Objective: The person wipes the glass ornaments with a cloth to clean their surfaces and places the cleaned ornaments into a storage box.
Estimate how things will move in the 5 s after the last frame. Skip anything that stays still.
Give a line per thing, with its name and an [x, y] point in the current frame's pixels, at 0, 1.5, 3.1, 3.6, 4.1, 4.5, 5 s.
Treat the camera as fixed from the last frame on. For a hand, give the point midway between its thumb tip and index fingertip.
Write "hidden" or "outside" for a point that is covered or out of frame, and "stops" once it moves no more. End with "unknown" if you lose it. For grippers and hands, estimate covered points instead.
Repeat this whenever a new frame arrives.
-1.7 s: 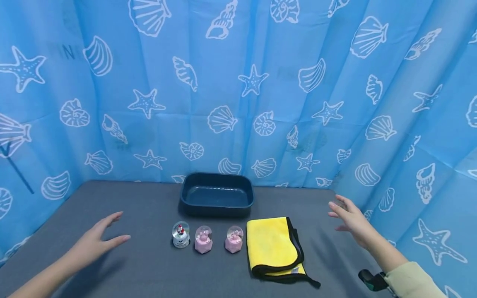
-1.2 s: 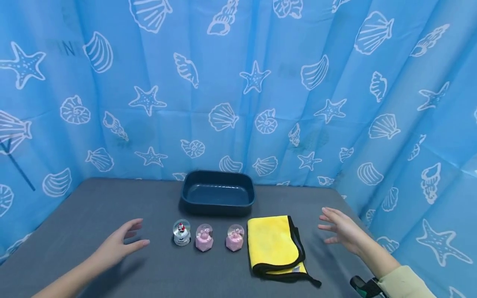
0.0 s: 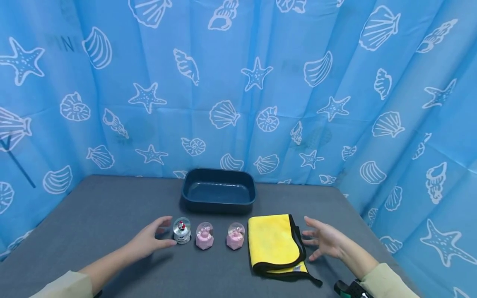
Santa snow globe with white base: [182, 230] [182, 230] [181, 230] [172, 226] [172, 222] [179, 215] [186, 208]
yellow cloth with black trim: [277, 244] [276, 243] hidden [291, 226] [287, 210] [284, 198] [271, 194]
left hand: [179, 228] [184, 229] [191, 230] [181, 224] [182, 218] [190, 210] [197, 202]
right hand: [311, 219] [291, 235] unknown

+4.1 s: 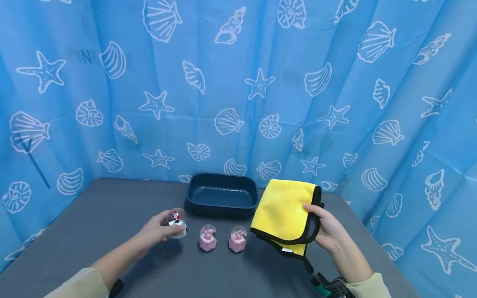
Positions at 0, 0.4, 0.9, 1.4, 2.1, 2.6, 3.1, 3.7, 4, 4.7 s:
Santa snow globe with white base: [177, 223] [184, 216] [190, 209] [200, 204] [214, 209] [219, 218] [222, 215] [217, 215] [218, 214] [222, 208]
yellow cloth with black trim: [287, 212] [285, 200] [272, 196] [256, 196] [238, 207] [233, 210] [244, 211] [236, 207] [236, 209] [245, 207]
left hand: [187, 219] [195, 211] [201, 203] [211, 200] [232, 213] [239, 222] [238, 220] [228, 210] [230, 215] [227, 208]

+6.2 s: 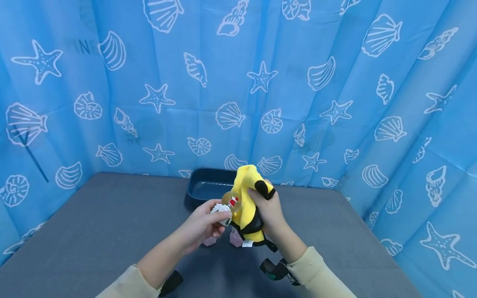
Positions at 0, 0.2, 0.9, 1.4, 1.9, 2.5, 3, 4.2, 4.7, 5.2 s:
Santa snow globe with white base: [227, 208] [226, 207] [223, 214] [224, 212] [221, 205] [221, 209] [220, 211] [222, 216] [217, 220] [219, 220]
yellow cloth with black trim: [249, 204] [250, 200] [237, 208] [245, 205] [238, 204] [237, 205] [244, 205] [240, 208] [235, 212] [241, 210]
left hand: [234, 208] [234, 208] [232, 210] [235, 215] [226, 202] [228, 203] [233, 214] [236, 219] stops
right hand: [254, 187] [254, 187] [235, 203] [247, 191] [238, 197] [240, 201] [248, 192] [242, 196] [233, 206] [240, 198]

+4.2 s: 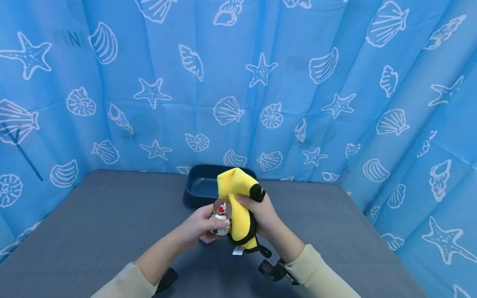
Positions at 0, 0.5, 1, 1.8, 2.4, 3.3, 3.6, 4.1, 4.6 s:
Santa snow globe with white base: [221, 215] [216, 219] [218, 219] [208, 200] [216, 200] [217, 206] stops
yellow cloth with black trim: [240, 207] [234, 211] [240, 209] [238, 211] [229, 219] [240, 210] [234, 207] stops
left hand: [235, 218] [235, 218] [233, 220] [221, 196] [226, 191] [226, 208] stops
right hand: [241, 194] [232, 205] [239, 196] [241, 197] [240, 196] [243, 192] [233, 201] [242, 197] [237, 201]

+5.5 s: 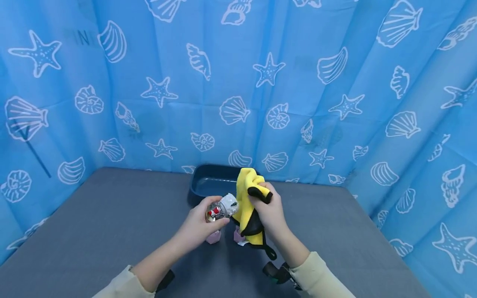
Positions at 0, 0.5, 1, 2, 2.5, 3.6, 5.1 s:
yellow cloth with black trim: [250, 206] [238, 209] [244, 205] [239, 206] stops
right hand: [253, 193] [237, 206] [249, 201] [241, 207] [248, 200] [239, 202] [239, 197]

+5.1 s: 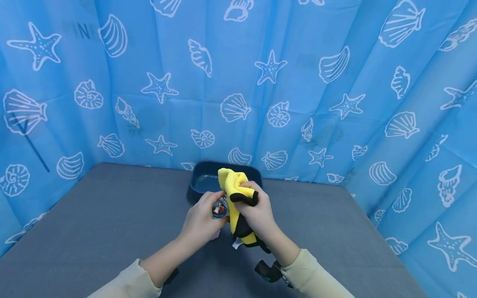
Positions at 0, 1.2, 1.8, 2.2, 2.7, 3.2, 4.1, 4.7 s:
Santa snow globe with white base: [220, 208] [211, 209] [217, 205] [215, 201] [218, 205] [213, 205] [214, 204] [213, 200]
yellow cloth with black trim: [239, 204] [244, 215] [247, 218] [250, 216] [245, 220] [249, 211] [242, 215] [249, 208]
left hand: [232, 204] [223, 200] [230, 201] [226, 199] [229, 204] [226, 202] [226, 204] [225, 200]
right hand: [240, 194] [252, 219] [250, 210] [258, 204] [249, 207] [255, 199] [246, 201] [255, 198]

